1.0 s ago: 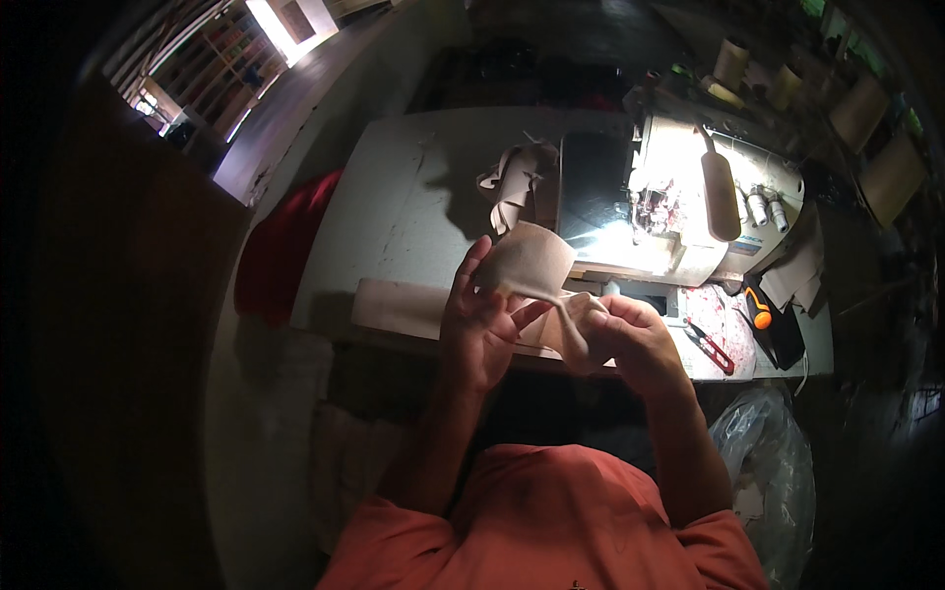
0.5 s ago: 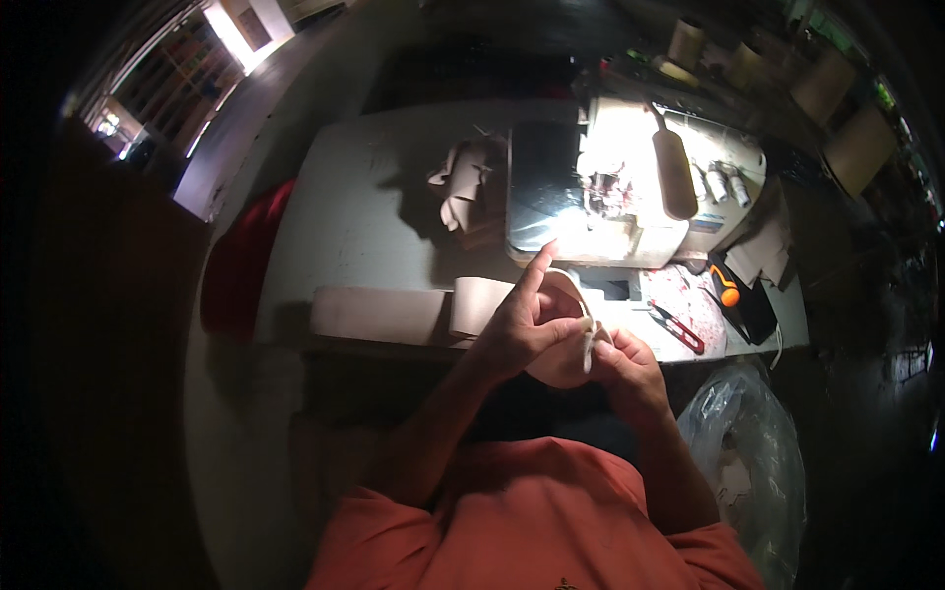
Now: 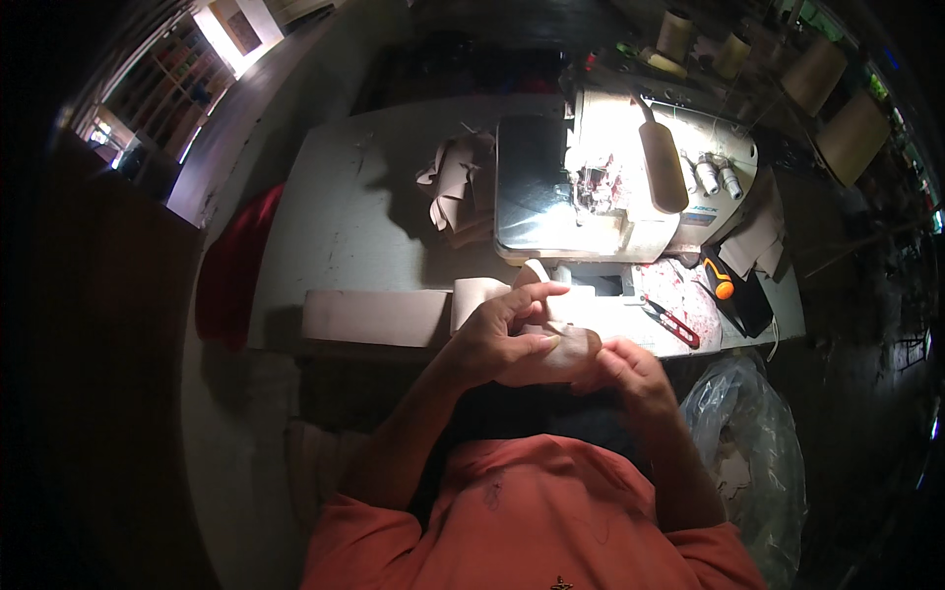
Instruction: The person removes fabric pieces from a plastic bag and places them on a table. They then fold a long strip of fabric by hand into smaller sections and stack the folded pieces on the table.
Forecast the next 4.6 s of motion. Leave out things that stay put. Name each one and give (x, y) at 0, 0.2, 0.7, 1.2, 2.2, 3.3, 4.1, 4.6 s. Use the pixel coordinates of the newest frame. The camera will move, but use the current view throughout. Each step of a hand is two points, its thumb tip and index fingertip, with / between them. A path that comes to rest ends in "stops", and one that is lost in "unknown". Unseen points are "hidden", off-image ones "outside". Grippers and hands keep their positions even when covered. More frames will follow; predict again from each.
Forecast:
beige sewn fabric piece: (552, 336) (535, 321) (540, 339) (572, 340) (578, 367) (477, 330) (464, 370) (466, 372)
red thread snips: (672, 324) (665, 313) (658, 313) (632, 335) (645, 363) (585, 324) (505, 375) (494, 369)
left hand: (548, 346)/(561, 289) (543, 338)/(560, 302) (561, 337)/(569, 302) (567, 351)/(573, 298) (575, 334)/(567, 275) (465, 308)/(480, 279) (452, 359)/(465, 337) (451, 361)/(462, 343)
right hand: (604, 353)/(592, 356) (671, 319)/(679, 305) (658, 328)/(652, 314) (597, 347)/(602, 351) (626, 386)/(604, 351) (593, 312)/(564, 322) (515, 365)/(502, 390) (506, 361)/(499, 389)

